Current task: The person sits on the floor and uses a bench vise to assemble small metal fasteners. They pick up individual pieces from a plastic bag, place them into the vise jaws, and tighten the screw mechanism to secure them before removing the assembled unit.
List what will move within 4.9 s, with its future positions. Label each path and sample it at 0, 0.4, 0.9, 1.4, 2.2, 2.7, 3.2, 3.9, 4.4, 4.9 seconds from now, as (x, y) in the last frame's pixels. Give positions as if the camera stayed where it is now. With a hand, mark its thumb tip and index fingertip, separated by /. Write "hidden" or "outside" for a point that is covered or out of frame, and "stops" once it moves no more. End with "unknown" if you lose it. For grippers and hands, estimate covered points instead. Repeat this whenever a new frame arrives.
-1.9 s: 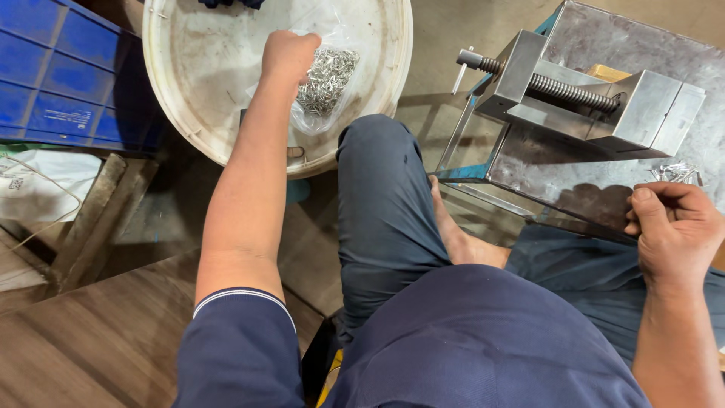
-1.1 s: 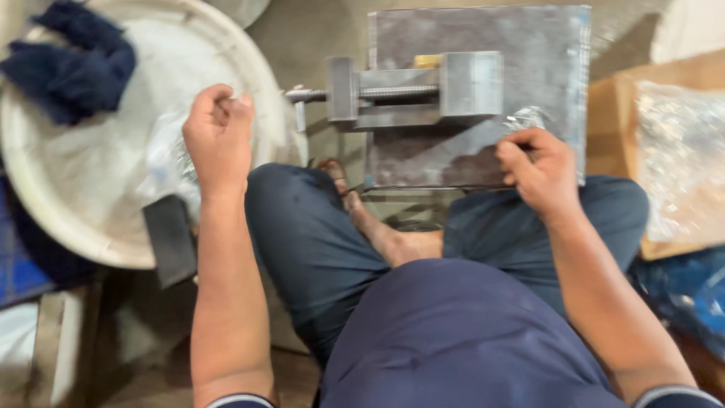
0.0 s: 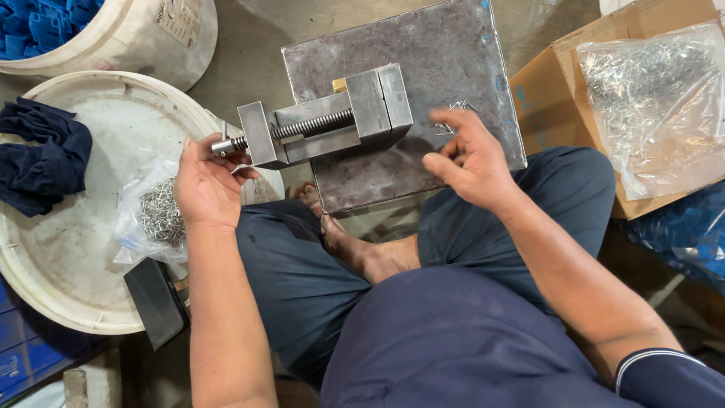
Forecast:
steel bench vise: (321, 122) (304, 118) (328, 116) (328, 114) (326, 128) stops
left hand: (191, 127)/(223, 122) (205, 120)/(218, 122) (232, 122)/(235, 118) (221, 142)/(228, 136) (199, 129)/(209, 122) (143, 178)/(164, 174) (148, 230)/(171, 225) (331, 239)/(327, 250) (339, 240)/(333, 250) (318, 286)/(310, 296)
right hand: (429, 159)/(433, 118) (374, 143)/(382, 53) (388, 144)/(406, 56) (389, 144)/(406, 54) (483, 105)/(486, 75) (489, 132)/(486, 119) (490, 148)/(484, 126) (487, 153)/(482, 132) (502, 164)/(495, 141) (501, 171)/(493, 146)

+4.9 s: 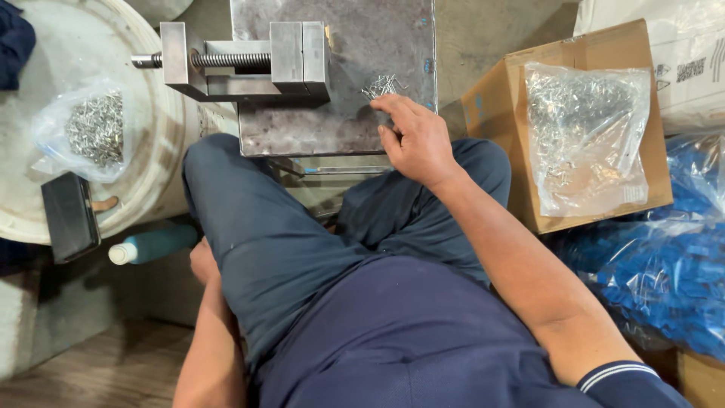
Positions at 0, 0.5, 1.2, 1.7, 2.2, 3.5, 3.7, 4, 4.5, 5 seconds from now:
small metal pin: hidden (340, 100) (329, 111) (333, 109) (325, 107) (281, 20) hidden hidden hidden hidden
small metal pin: hidden hidden hidden hidden hidden hidden hidden (386, 75) (375, 78) (308, 105)
left hand: (216, 214)/(210, 225) (213, 122)/(209, 128) (300, 113)/(296, 102) (319, 117)/(306, 114) (318, 115)/(309, 114) (305, 96)/(317, 100) (303, 99)/(313, 101) (306, 100)/(314, 103) (308, 104)/(312, 93) (300, 98)/(307, 107)
right hand: (382, 131)/(375, 105) (354, 127)/(348, 110) (334, 115)/(340, 112) (340, 111)/(341, 106) (331, 106)/(333, 102) (292, 24)/(291, 14) (361, 32)/(361, 23) (391, 79)/(393, 72) (372, 80)/(379, 79) (315, 108)/(313, 107)

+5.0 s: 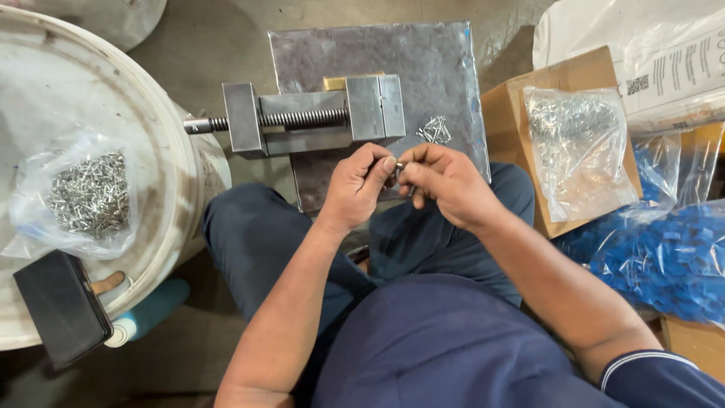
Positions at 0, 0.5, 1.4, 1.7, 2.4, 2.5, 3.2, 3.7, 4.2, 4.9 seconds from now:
small metal pin: (399, 167) (383, 92) hidden hidden hidden hidden hidden hidden hidden hidden
small metal pin: hidden hidden hidden hidden (413, 170) (410, 172) (406, 165) (399, 162) (383, 92) hidden
right hand: (409, 171)/(403, 168) (392, 89)/(393, 83) (444, 149)/(443, 137) (421, 146)/(419, 133) (423, 174)/(422, 167) (419, 179)/(418, 172) (418, 157)/(415, 159) (407, 158)/(408, 151) (388, 88)/(390, 82) (431, 163)/(431, 152)

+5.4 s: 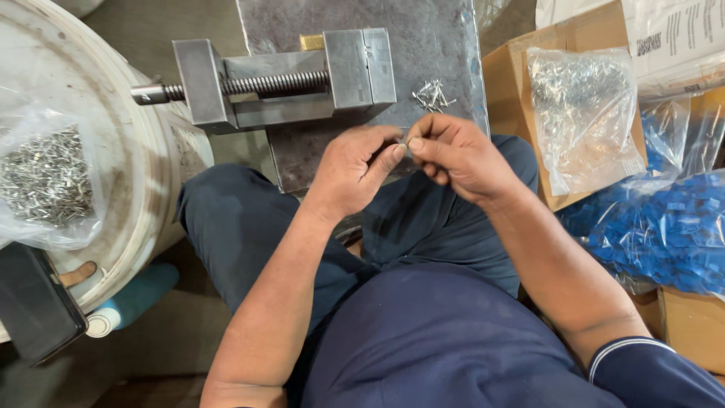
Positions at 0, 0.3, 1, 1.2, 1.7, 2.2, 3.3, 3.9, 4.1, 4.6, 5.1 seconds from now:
small metal pin: (406, 144) (387, 134) (367, 47) hidden hidden hidden hidden hidden hidden hidden hidden
small metal pin: (405, 127) (405, 127) (405, 127) (405, 127) (394, 131) (398, 114) (386, 120) (374, 49) (372, 51) hidden hidden
left hand: (401, 149)/(396, 139) (384, 133)/(385, 150) (387, 137)/(385, 136) (386, 136)/(384, 134) (383, 137)/(381, 135) (384, 138)/(382, 134) (383, 132)/(386, 130) (386, 136)/(386, 128) (386, 136)/(386, 128) (381, 141)/(382, 130) (394, 124)/(388, 122)
right hand: (416, 144)/(415, 146) (394, 139)/(399, 130) (376, 43)/(378, 36) (399, 54)/(395, 41) (403, 138)/(400, 129) (401, 116)/(404, 110) (393, 114)/(394, 106) (377, 39)/(378, 32) (374, 43)/(375, 34) (430, 101)/(429, 71) (451, 114)/(451, 104)

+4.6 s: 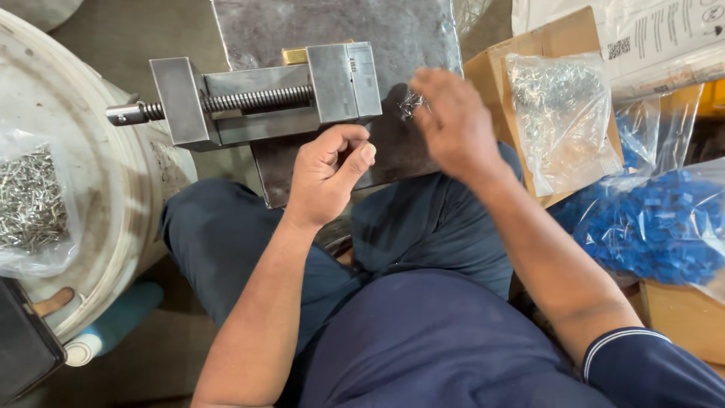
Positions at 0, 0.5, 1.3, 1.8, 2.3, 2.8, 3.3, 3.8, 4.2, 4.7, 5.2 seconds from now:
small metal pin: hidden hidden hidden (407, 119) (398, 124) (399, 130) (395, 134) (399, 128) (400, 135) (395, 127) (378, 72)
left hand: (370, 152)/(370, 141) (382, 135)/(376, 134) (392, 144)/(383, 135) (392, 147)/(384, 137) (405, 146)/(389, 124) (400, 149)/(394, 121) (392, 145)/(389, 130) (392, 142)/(388, 127) (389, 145)/(391, 124) (389, 141)/(388, 127) (386, 138)/(383, 125)
right hand: (416, 111)/(414, 82) (437, 123)/(438, 113) (426, 123)/(427, 118) (414, 119)/(420, 115) (406, 121)/(407, 119) (408, 131)/(404, 128) (406, 136)/(400, 127) (412, 127)/(409, 120) (411, 132)/(407, 129) (404, 134)/(401, 122) (393, 72)/(395, 63)

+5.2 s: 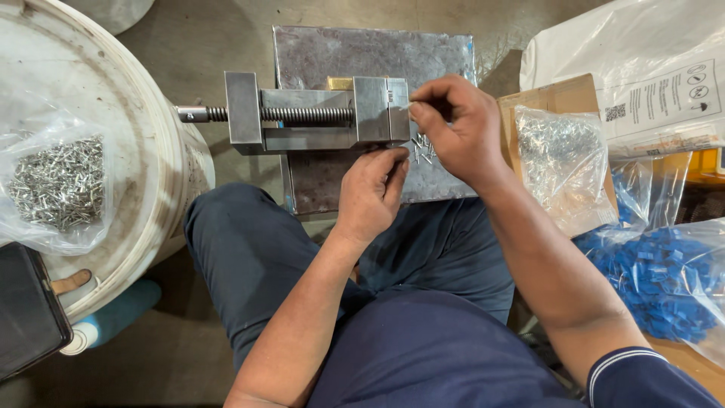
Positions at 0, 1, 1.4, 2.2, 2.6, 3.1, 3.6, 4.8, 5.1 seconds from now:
small metal pin: (406, 107) (421, 145) (408, 177) (390, 98) (389, 97) (388, 99) hidden hidden hidden
left hand: (405, 165)/(404, 152) (409, 169)/(392, 170) (407, 182)/(386, 182) (407, 169)/(402, 168) (407, 167)/(402, 168) (406, 167)/(401, 167) (378, 155)/(377, 171) (410, 174)/(411, 165) (406, 171)/(407, 172)
right hand: (418, 108)/(421, 102) (430, 143)/(422, 133) (413, 184)/(408, 177) (400, 96)/(401, 89) (398, 96)/(399, 91) (395, 100)/(396, 93) (414, 166)/(416, 158) (421, 160)/(419, 162) (422, 164)/(421, 157)

